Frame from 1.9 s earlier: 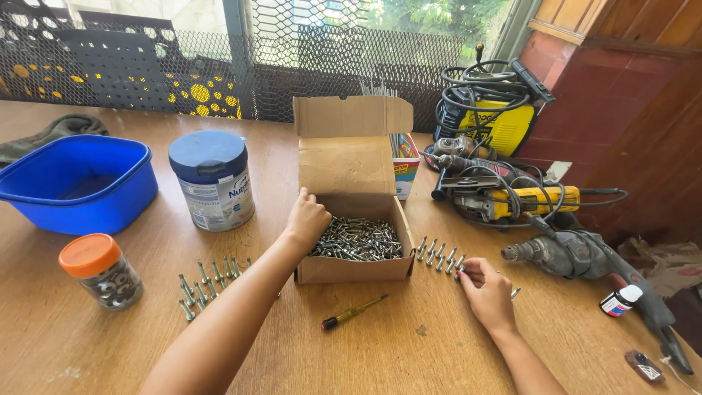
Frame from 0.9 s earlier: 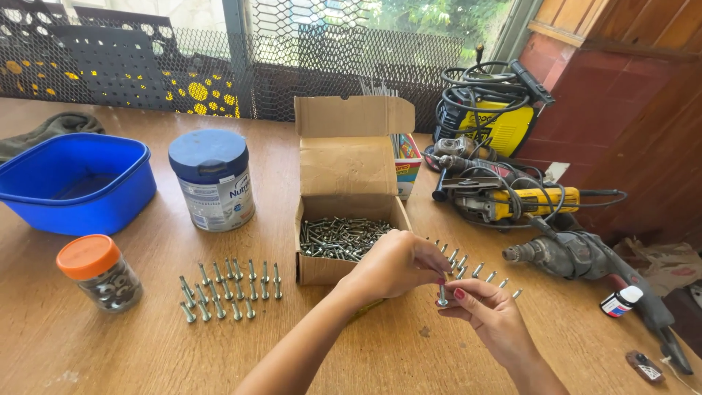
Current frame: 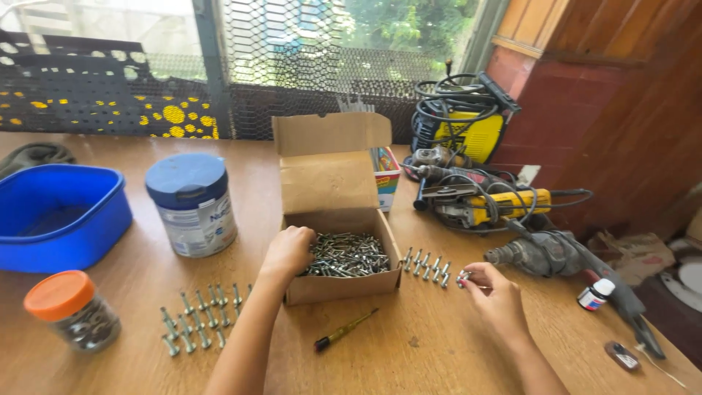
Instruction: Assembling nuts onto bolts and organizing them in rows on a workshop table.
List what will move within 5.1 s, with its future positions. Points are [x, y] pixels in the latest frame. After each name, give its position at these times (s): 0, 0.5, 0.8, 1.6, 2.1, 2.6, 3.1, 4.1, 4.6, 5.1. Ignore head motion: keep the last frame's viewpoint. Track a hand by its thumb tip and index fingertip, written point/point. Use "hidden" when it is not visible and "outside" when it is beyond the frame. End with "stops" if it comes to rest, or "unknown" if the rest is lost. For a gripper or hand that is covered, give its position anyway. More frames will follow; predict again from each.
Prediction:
silver bolt: hidden hidden hidden [366, 249] [422, 298] [466, 278] [465, 290] hidden hidden [465, 290]
silver bolt: hidden hidden hidden hidden hidden hidden hidden [398, 274] [436, 301] [488, 270]
left hand: [306, 255]/[313, 244] [310, 277]/[305, 269] [317, 276]/[313, 268] [354, 243]/[357, 247] [419, 296]/[418, 296] [349, 268]/[350, 261] [341, 280]/[349, 274] [396, 261]/[404, 260] [435, 289]/[440, 288] [336, 271]/[333, 257]
right hand: [463, 283]/[463, 274] [455, 288]/[454, 279] [457, 287]/[457, 274] [454, 281]/[456, 267] [423, 311]/[426, 289] [467, 284]/[468, 272] [464, 294]/[465, 286] [440, 297]/[438, 284] [434, 308]/[433, 288] [484, 277]/[490, 261]

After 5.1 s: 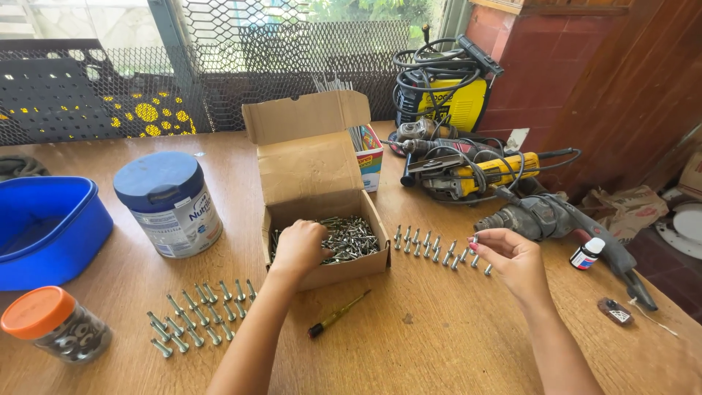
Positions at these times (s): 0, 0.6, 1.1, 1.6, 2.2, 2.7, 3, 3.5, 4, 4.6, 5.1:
silver bolt: [474, 240] [462, 266] stops
long silver bolt: hidden hidden hidden hidden [402, 263] [397, 277] [373, 293] [258, 319] hidden hidden hidden
silver bolt: hidden hidden hidden hidden hidden [379, 241] [296, 177] hidden hidden hidden hidden
left hand: [326, 256]/[322, 242] [321, 258]/[322, 255] [307, 253]/[316, 258] [306, 238]/[311, 234] [394, 253]/[397, 241] [391, 258]/[389, 238] [295, 210]/[294, 190] [253, 270]/[251, 256] [251, 275]/[251, 260] [255, 274]/[256, 258] [322, 255]/[318, 249]
right hand: [472, 247]/[477, 231] [465, 269]/[464, 258] [466, 261]/[470, 247] [470, 246]/[474, 236] [412, 291]/[409, 271] [416, 285]/[409, 278] [391, 291]/[386, 281] [264, 317]/[263, 310] [245, 312]/[247, 314] [255, 304]/[261, 304] [377, 299]/[371, 289]

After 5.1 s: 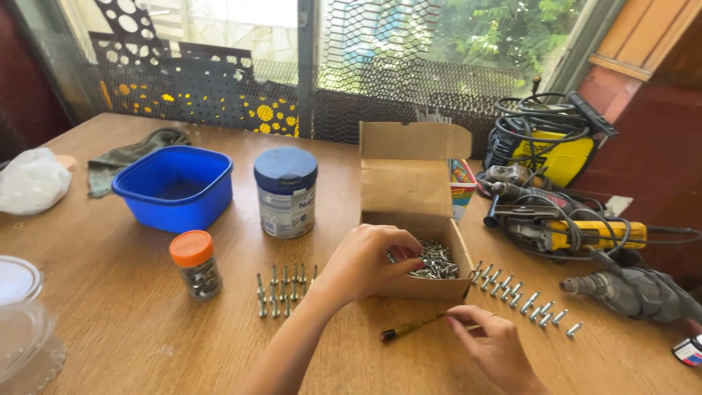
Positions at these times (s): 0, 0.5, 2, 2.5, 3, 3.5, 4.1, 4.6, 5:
silver bolt: hidden hidden [498, 313] [561, 310] [558, 329] stops
left hand: [422, 265]/[417, 258] [405, 247]/[410, 248] [498, 306]/[506, 307] [419, 271]/[418, 261] [412, 290]/[410, 277] [394, 274]/[393, 271] [387, 262]/[387, 262] [451, 271]/[464, 249] [499, 314]/[534, 304]
right hand: [450, 326]/[446, 314] [493, 320]/[489, 310] [495, 321]/[499, 302] [563, 312]/[559, 302] [561, 332]/[556, 325] [558, 333]/[552, 323] [571, 302]/[570, 295] [521, 310]/[516, 300] [498, 328]/[497, 296]

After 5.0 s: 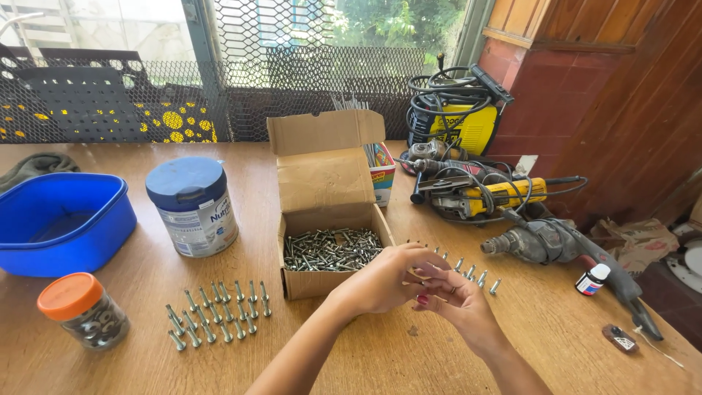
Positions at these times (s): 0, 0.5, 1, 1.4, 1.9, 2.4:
silver bolt: [418, 279] [429, 289] [491, 284] [487, 294] stops
left hand: [417, 287]/[445, 271] [364, 260]/[379, 256] [360, 274]/[362, 273] [344, 270]/[341, 258] [339, 272]/[337, 263] [333, 268]/[335, 265]
right hand: [421, 299]/[419, 269] [428, 296]/[426, 278] [489, 283]/[488, 280] [493, 294]/[488, 290] [488, 289]/[486, 281] [481, 266]/[485, 255]

